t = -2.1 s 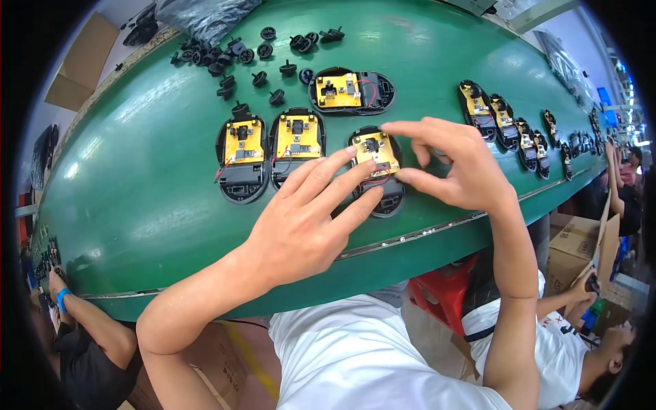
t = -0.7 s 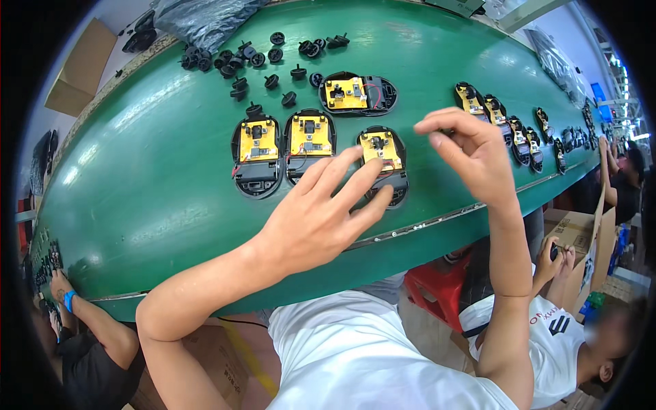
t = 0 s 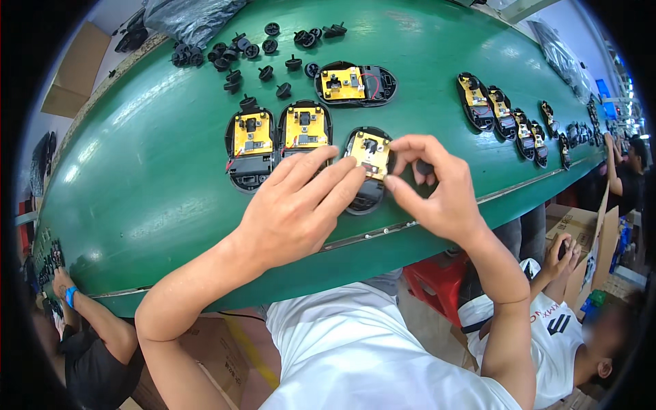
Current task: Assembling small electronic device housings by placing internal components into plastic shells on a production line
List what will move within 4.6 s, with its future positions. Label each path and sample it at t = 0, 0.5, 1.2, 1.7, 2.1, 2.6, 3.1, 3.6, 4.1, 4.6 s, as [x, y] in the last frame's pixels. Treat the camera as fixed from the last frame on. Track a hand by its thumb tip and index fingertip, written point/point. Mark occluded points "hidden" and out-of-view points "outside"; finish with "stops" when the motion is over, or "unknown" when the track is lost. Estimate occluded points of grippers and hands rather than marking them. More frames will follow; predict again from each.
black mouse base with yellow circuit board: [366, 169] [364, 169] [363, 169] [365, 168] [363, 165] [361, 166] [378, 182] [377, 180] [376, 181] [379, 175]
black scroll wheel: [424, 166] hidden hidden [386, 151] [371, 152] [367, 151] [385, 153] [388, 149] [379, 147] [389, 152]
left hand: [324, 200]/[358, 170] [334, 197]/[374, 171] [331, 207]/[369, 182] [340, 213]/[378, 181] [347, 212]/[381, 179] [346, 213]/[383, 179] [344, 137]/[362, 118] [368, 146]/[368, 135] [369, 145]/[364, 130] [299, 88]/[317, 70]
right hand: [391, 182]/[396, 149] [392, 180]/[390, 160] [420, 168]/[408, 150] [392, 162]/[393, 140] [384, 159]/[389, 142] [382, 157]/[387, 143] [381, 157]/[384, 144] [387, 155]/[396, 139] [393, 149]/[395, 136] [417, 136]/[412, 117]

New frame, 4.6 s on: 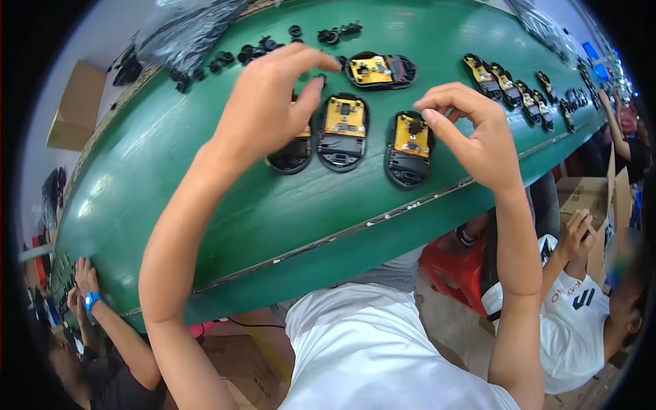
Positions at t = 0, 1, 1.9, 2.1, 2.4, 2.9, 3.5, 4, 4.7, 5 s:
black mouse base with yellow circuit board: [380, 71] [380, 71] [380, 71] [380, 71] [380, 71] [380, 71] [317, 139] [352, 134] stops
black mouse base with yellow circuit board: [342, 131] [342, 131] [361, 139] [358, 140] [341, 147] [239, 176] [254, 185] [303, 142] stops
black mouse base with yellow circuit board: [291, 140] [291, 140] [291, 140] [291, 140] [295, 130] [212, 189] [197, 199] [251, 168] stops
black scroll wheel: hidden hidden hidden hidden [359, 44] [359, 44] [359, 44] [359, 44] [404, 78] [400, 83]
pile of black scroll wheels: [264, 49] [290, 45] [303, 42] [298, 42] [280, 44] [302, 31] [329, 18] stops
left hand: [315, 83]/[329, 65] [371, 60]/[382, 44] [385, 62]/[400, 47] [373, 58]/[387, 42] [345, 58]/[355, 39] [310, 47]/[323, 36] [262, 230]/[274, 187] [311, 356]/[337, 354] [382, 226]/[387, 207] [343, 181]/[361, 155]
right hand: [431, 113]/[423, 97] [422, 78]/[387, 66] [383, 144]/[384, 96] [381, 147]/[382, 95] [317, 187]/[315, 108] [227, 223]/[206, 175] [315, 208]/[304, 151] [378, 51]/[370, 26] [414, 63]/[402, 56] [403, 80]/[396, 69]

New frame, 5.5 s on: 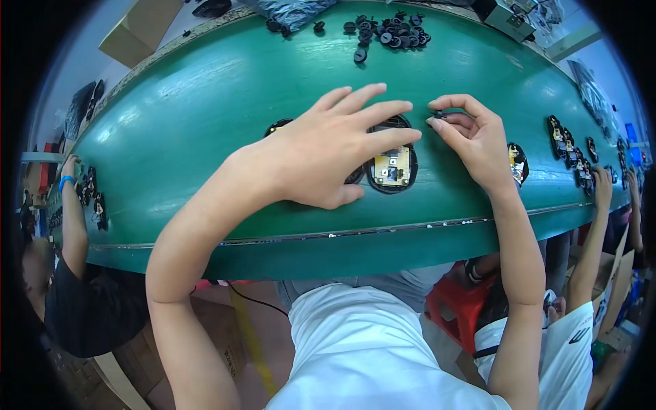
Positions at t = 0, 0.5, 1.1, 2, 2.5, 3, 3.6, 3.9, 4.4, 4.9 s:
black mouse base with yellow circuit board: [392, 156] [424, 125] [442, 160] [449, 163] [454, 164] [460, 163] [472, 162] [479, 165] [485, 159] [498, 146]
black mouse base with yellow circuit board: [279, 131] [279, 131] [279, 131] [279, 131] [279, 131] [279, 131] [279, 131] [279, 131] [279, 131] [330, 156]
black scroll wheel: [438, 114] [475, 96] [466, 135] [461, 134] [465, 133] [471, 135] [477, 137] [482, 142] [483, 138] [490, 135]
left hand: [352, 177]/[418, 133] [424, 154]/[409, 105] [422, 136]/[427, 123] [443, 140]/[442, 129] [445, 142]/[442, 130] [450, 139]/[452, 126] [454, 138]/[448, 132] [456, 136]/[451, 130] [459, 136]/[456, 125] [305, 141]/[320, 122]
right hand: [435, 123]/[434, 108] [468, 104]/[470, 88] [457, 148]/[463, 131] [457, 147]/[460, 131] [462, 145]/[464, 134] [462, 147]/[466, 134] [464, 145]/[463, 137] [468, 145]/[463, 134] [475, 134]/[472, 126] [468, 33]/[448, 15]

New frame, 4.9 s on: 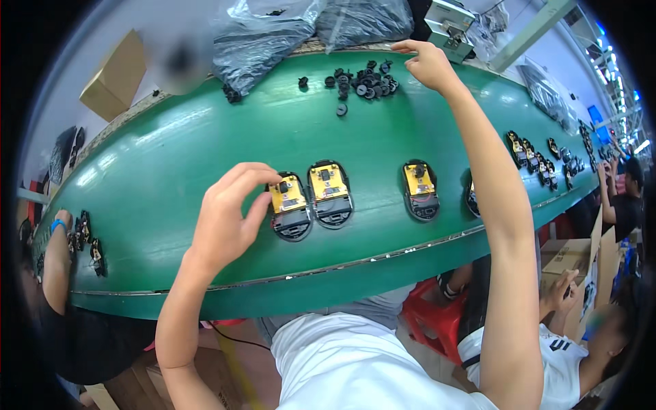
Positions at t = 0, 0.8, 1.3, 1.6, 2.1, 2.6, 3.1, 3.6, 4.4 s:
black mouse base with yellow circuit board: [330, 193] [330, 193] [346, 195] [342, 197] [361, 198] [371, 198] [370, 191] [375, 191] [381, 195]
black mouse base with yellow circuit board: [289, 206] [310, 205] [327, 212] [327, 212] [327, 212] [327, 212] [327, 212] [327, 212] [340, 192]
black scroll wheel: hidden [422, 58] [351, 163] [348, 168] [368, 162] [382, 160] [369, 165] [370, 165] hidden
left hand: [264, 198]/[274, 181] [319, 172]/[322, 156] [338, 181]/[337, 163] [339, 176]/[333, 166] [359, 168]/[358, 161] [371, 170]/[367, 164] [358, 174]/[354, 166] [360, 173]/[357, 158] [326, 181]/[326, 162]
right hand: [414, 65]/[394, 50] [409, 62]/[412, 52] [353, 171]/[353, 158] [349, 177]/[349, 160] [374, 166]/[370, 153] [385, 168]/[382, 151] [376, 171]/[370, 157] [376, 167]/[370, 149] [353, 164]/[352, 144]

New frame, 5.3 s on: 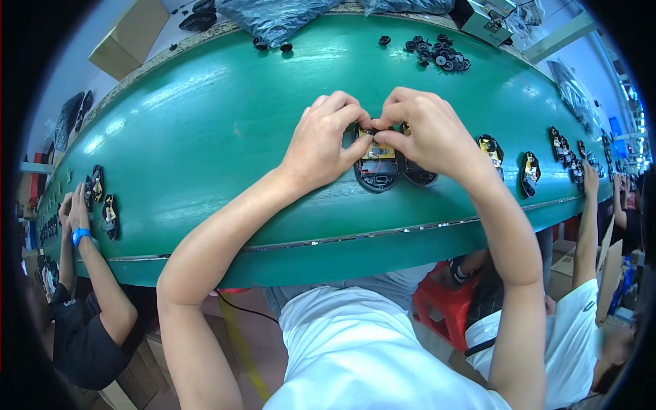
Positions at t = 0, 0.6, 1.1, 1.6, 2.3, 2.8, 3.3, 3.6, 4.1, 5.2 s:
black mouse base with yellow circuit board: [375, 157] [380, 157] [383, 159] [390, 159] [397, 160] [399, 160] [424, 160] stops
black scroll wheel: [372, 131] [378, 134] [385, 134] [392, 133] [397, 133] [401, 134] [410, 135] [410, 135] [410, 135] hidden
pile of black scroll wheels: [441, 53] [441, 53] [441, 53] [441, 53] [441, 53] [441, 53] [441, 53] [456, 57] [449, 59] [397, 51]
left hand: [365, 140]/[361, 126] [366, 139]/[362, 127] [372, 139]/[367, 128] [378, 137]/[374, 127] [386, 135]/[383, 124] [391, 138]/[389, 126] [335, 127]/[337, 99] [354, 189]/[365, 122] [303, 89]/[267, 58] [391, 65]/[376, 20]
right hand: [380, 136]/[384, 124] [410, 127]/[405, 112] [389, 141]/[387, 127] [395, 140]/[396, 128] [402, 138]/[408, 124] [405, 140]/[409, 128] [474, 75]/[484, 58] [442, 64]/[459, 36] [438, 57]/[447, 31] [364, 21]/[366, 14]

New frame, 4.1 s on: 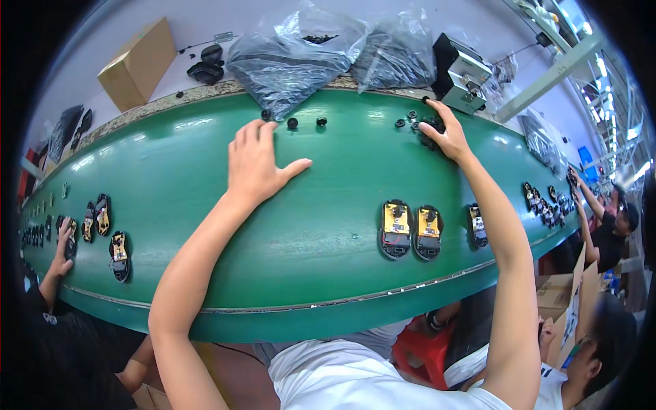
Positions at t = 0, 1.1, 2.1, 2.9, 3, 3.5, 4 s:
pile of black scroll wheels: [429, 132] [387, 126] hidden [400, 131] stops
left hand: [301, 161]/[271, 126] [378, 139]/[368, 94] [400, 123]/[382, 91] [348, 126]/[334, 107] [331, 121]/[317, 107] [307, 112]/[297, 114] [302, 126]/[294, 127]
right hand: [419, 129]/[429, 101] [358, 93]/[359, 84] [506, 302]/[507, 287] [451, 159]/[439, 142] [444, 147]/[432, 132] [440, 135]/[431, 122] [441, 145]/[434, 133]

